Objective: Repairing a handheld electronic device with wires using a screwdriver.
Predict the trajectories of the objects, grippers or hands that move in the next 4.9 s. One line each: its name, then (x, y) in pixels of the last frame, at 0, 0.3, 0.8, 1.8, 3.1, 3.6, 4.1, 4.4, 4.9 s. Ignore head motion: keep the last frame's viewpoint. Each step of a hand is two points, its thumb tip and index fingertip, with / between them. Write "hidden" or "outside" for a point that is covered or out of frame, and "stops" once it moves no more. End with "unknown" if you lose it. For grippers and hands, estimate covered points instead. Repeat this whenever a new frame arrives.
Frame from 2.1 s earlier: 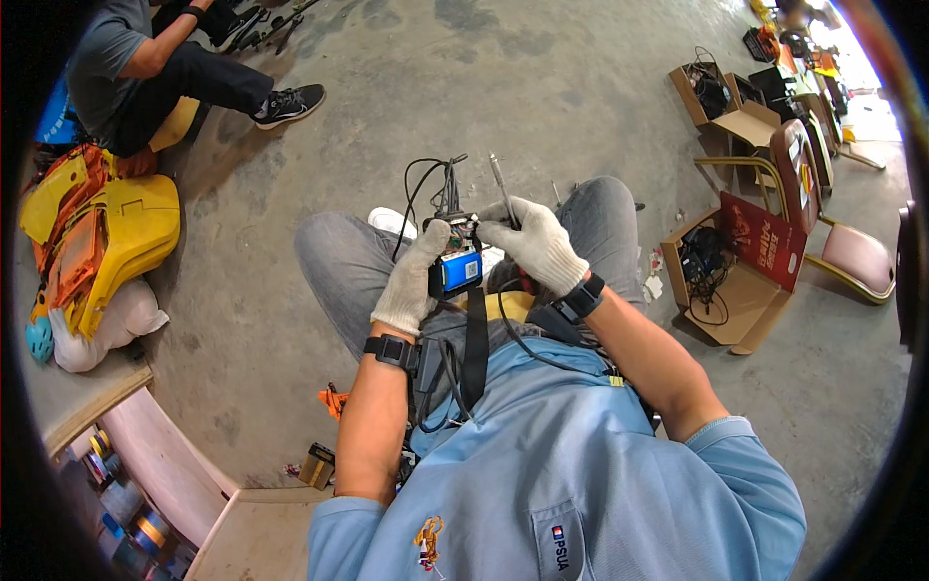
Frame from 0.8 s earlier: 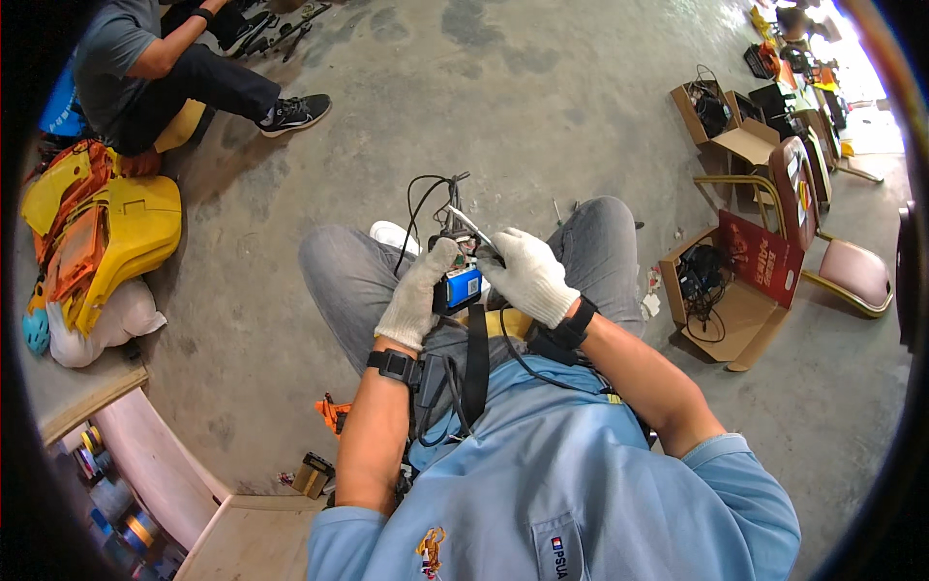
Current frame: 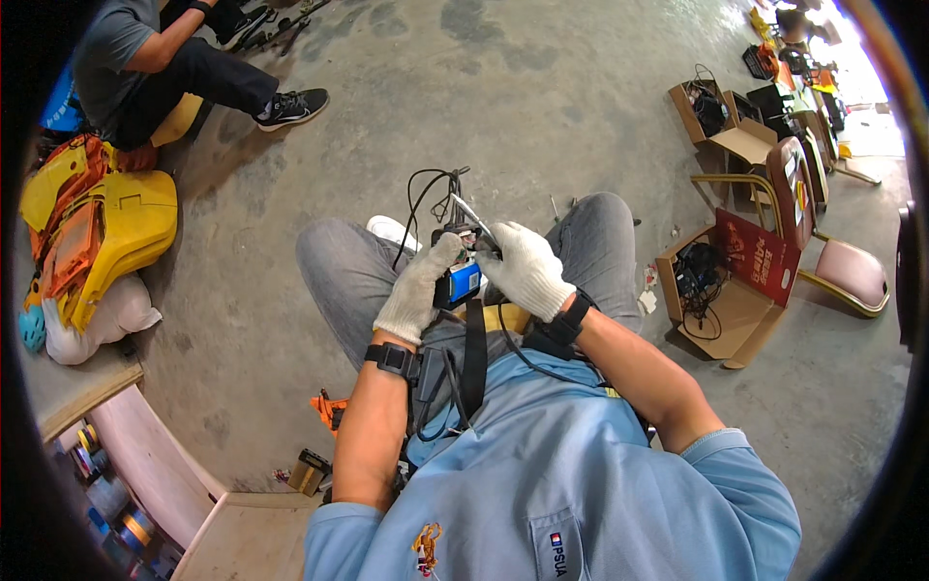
left hand: (447, 231)/(473, 241) (449, 232)/(474, 242) (446, 230)/(471, 237) (432, 224)/(461, 232) (442, 233)/(464, 240) (459, 249)/(465, 246) stops

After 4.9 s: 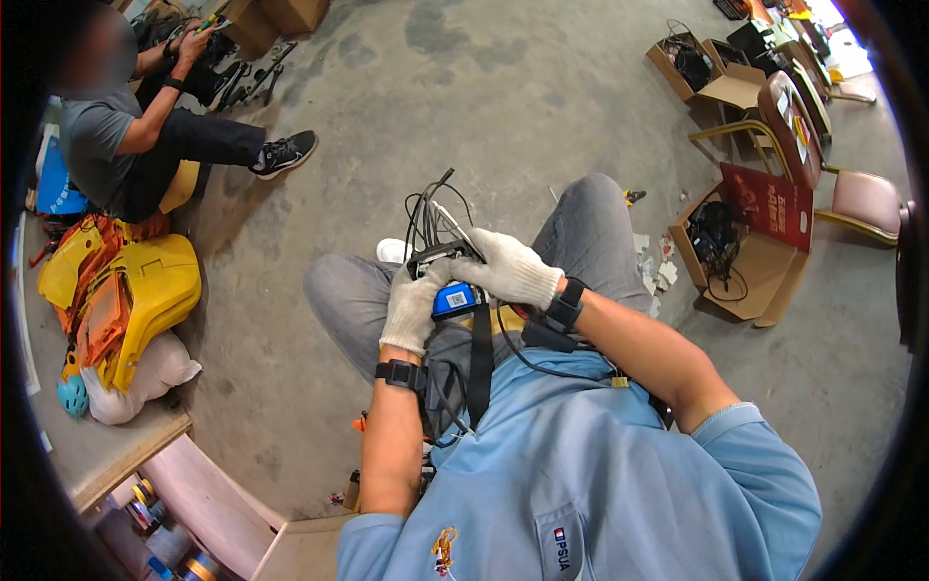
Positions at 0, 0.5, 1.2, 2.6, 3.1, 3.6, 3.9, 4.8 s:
black wired device with blue battery: (450, 282) (456, 279) (450, 277) (388, 274) (396, 277) (458, 264) (437, 284) (446, 328)
red and black flathead screwdriver: (478, 254) (484, 248) (490, 246) (651, 235) (625, 303) (621, 245) (613, 256) (601, 245)
gray device cover: hidden hidden hidden (606, 234) (606, 234) (606, 234) (606, 234) (621, 195)
left hand: (451, 258)/(455, 254) (425, 244)/(449, 248) (428, 243)/(443, 250) (369, 247)/(375, 246) (369, 246)/(374, 239) (434, 231)/(440, 236) (409, 251)/(425, 255) (435, 289)/(443, 293)
right hand: (454, 265)/(468, 253) (461, 256)/(479, 256) (465, 251)/(466, 249) (652, 217)/(643, 226) (622, 305)/(620, 307) (618, 250)/(617, 252) (610, 259)/(607, 262) (601, 248)/(607, 242)

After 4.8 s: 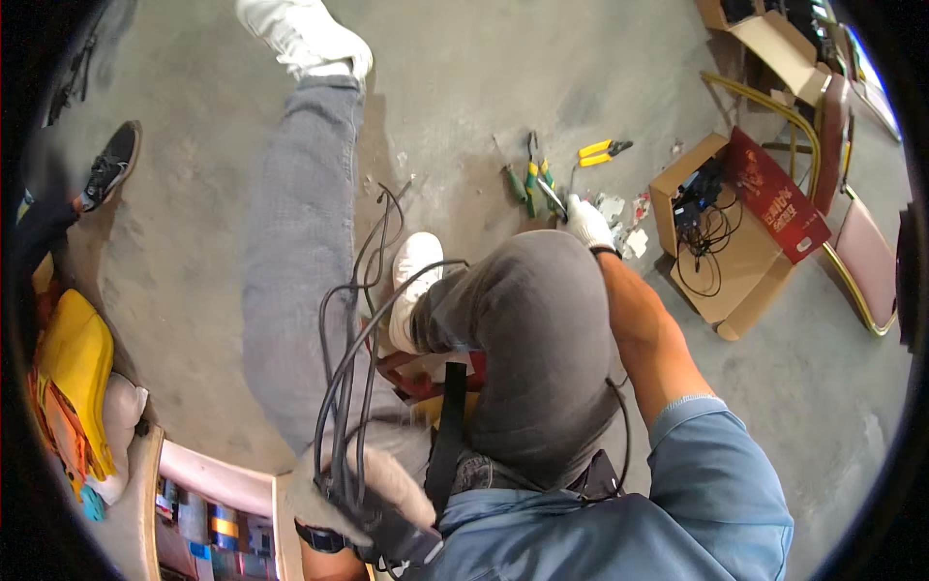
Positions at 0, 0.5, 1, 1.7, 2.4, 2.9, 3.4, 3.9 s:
black wired device with blue battery: (389, 523) (380, 425) (375, 436) (372, 432) (378, 440) (380, 447) (397, 484) (401, 485)
red and black flathead screwdriver: (562, 209) (680, 233) (564, 292) (540, 277) (541, 306) (546, 305) (536, 301) (544, 279)
gray device cover: (615, 192) (653, 183) (482, 237) (460, 243) (456, 278) (456, 275) (452, 272) (457, 252)
left hand: (353, 448)/(363, 438) (364, 420)/(370, 379) (365, 447)/(370, 400) (361, 452)/(367, 400) (373, 465)/(375, 410) (387, 472)/(387, 423) (406, 511)/(404, 473) (408, 513)/(403, 477)
right hand: (561, 215)/(570, 205) (687, 206)/(681, 199) (565, 258)/(546, 264) (518, 262)/(511, 257) (518, 306)/(505, 293) (523, 307)/(510, 286) (514, 299)/(509, 289) (517, 281)/(513, 260)

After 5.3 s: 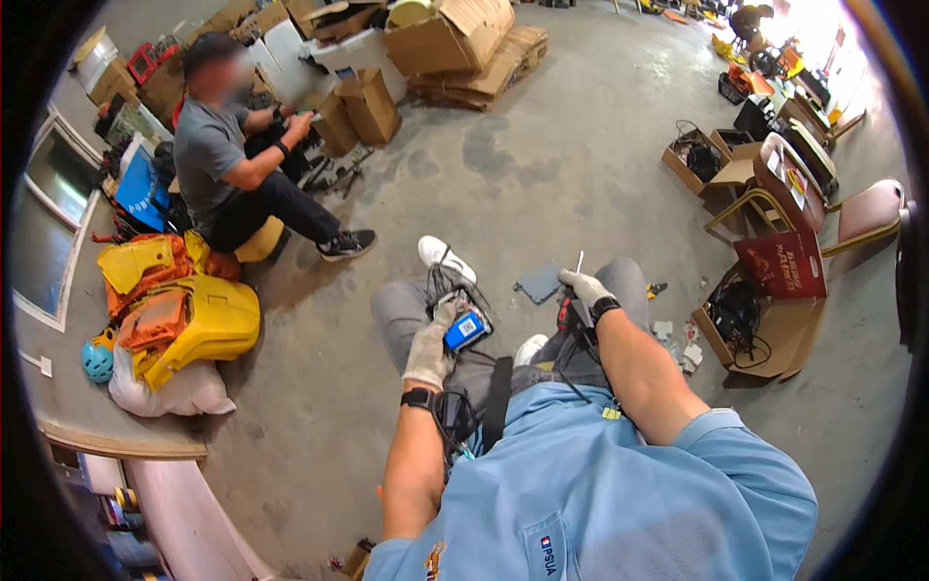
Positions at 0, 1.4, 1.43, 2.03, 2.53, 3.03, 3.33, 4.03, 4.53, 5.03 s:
black wired device with blue battery: (460, 321) (499, 338) (500, 336) (484, 338) (455, 346) (479, 336) (483, 335) (489, 323) (506, 311) (406, 239)
red and black flathead screwdriver: (570, 290) (565, 299) (565, 298) (544, 286) (483, 231) (535, 258) (551, 268) (603, 272) (627, 268) (634, 257)
gray device cover: (540, 282) (532, 294) (531, 294) (510, 280) (451, 215) (500, 247) (519, 256) (573, 254) (597, 252) (604, 241)
left hand: (448, 304)/(457, 298) (486, 323)/(499, 321) (486, 323)/(499, 322) (472, 321)/(496, 316) (433, 329)/(448, 325) (464, 319)/(479, 317) (464, 316)/(481, 315) (474, 302)/(487, 302) (489, 290)/(501, 286) (362, 225)/(394, 211)
right hand: (560, 273)/(560, 284) (552, 284)/(551, 292) (550, 285)/(550, 294) (528, 268)/(531, 277) (469, 206)/(470, 208) (520, 235)/(515, 246) (540, 250)/(534, 259) (598, 248)/(591, 257) (621, 246)/(616, 251) (628, 235)/(625, 241)

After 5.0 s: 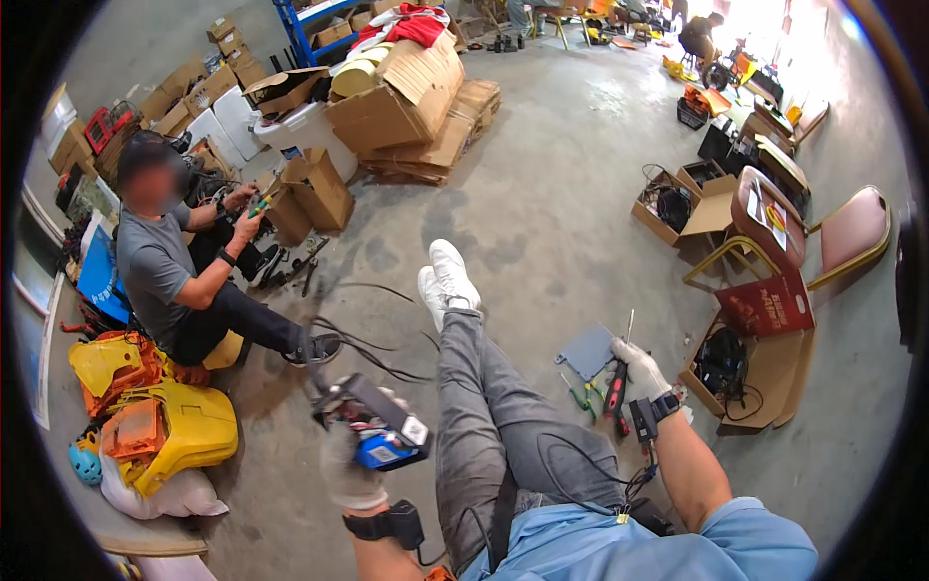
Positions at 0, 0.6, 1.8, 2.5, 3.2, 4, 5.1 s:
black wired device with blue battery: (377, 426) (489, 440) (497, 439) (497, 442) (497, 442) (486, 436) (461, 433)
red and black flathead screwdriver: (621, 365) (595, 377) (528, 392) (517, 403) (521, 403) (524, 400) (496, 431)
gray device cover: (588, 352) (552, 383) (500, 417) (496, 434) (499, 438) (489, 437) (450, 447)
left hand: (327, 421)/(358, 389) (476, 428)/(482, 419) (449, 409)/(485, 407) (455, 412)/(487, 411) (480, 424)/(494, 415) (486, 434)/(479, 412) (431, 441)/(443, 412)
right hand: (614, 342)/(610, 348) (579, 363)/(576, 369) (509, 390)/(505, 393) (501, 407)/(505, 408) (503, 411)/(509, 401) (498, 408)/(508, 391) (472, 460)/(480, 423)

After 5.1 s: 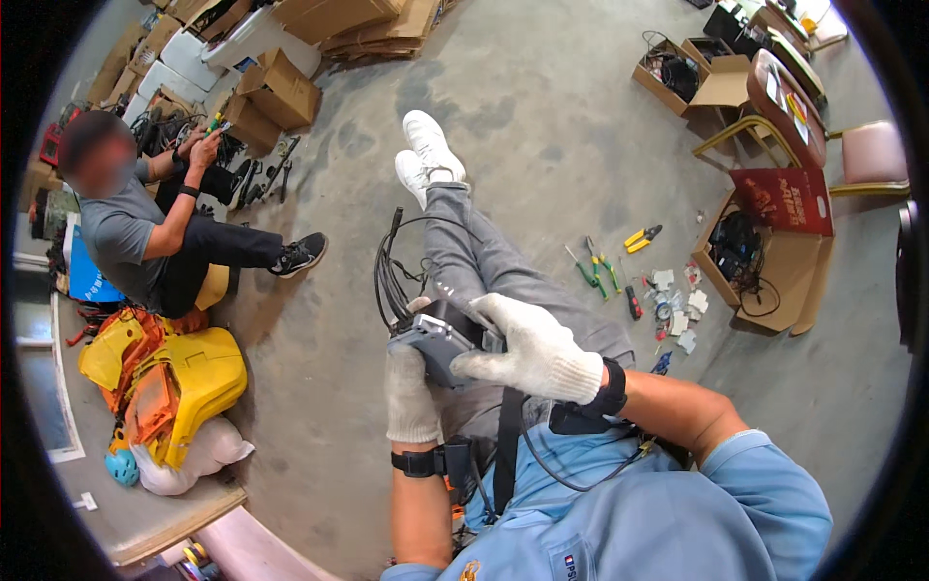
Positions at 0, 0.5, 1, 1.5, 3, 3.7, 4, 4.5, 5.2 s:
black wired device with blue battery: (447, 333) (429, 347) (419, 356) (419, 361) (413, 360) (426, 353) (429, 342) (432, 333) (439, 342)
red and black flathead screwdriver: (491, 327) (475, 347) (473, 375) (473, 377) (478, 375) (482, 370) (484, 349) (482, 323) (493, 323)
gray device cover: (436, 352) (411, 364) (400, 372) (398, 375) (394, 370) (408, 369) (427, 362) (435, 350) (446, 357)
left hand: (408, 350)/(426, 306) (352, 361)/(409, 310) (343, 355)/(414, 312) (345, 360)/(418, 320) (348, 348)/(422, 323) (350, 351)/(406, 322) (369, 355)/(408, 320) (440, 359)/(418, 325) (471, 370)/(426, 329)
right hand: (463, 368)/(470, 317) (449, 388)/(443, 330) (453, 417)/(434, 340) (450, 421)/(432, 341) (458, 417)/(428, 335) (461, 418)/(438, 337) (456, 397)/(451, 321) (461, 372)/(454, 303) (470, 374)/(452, 313)

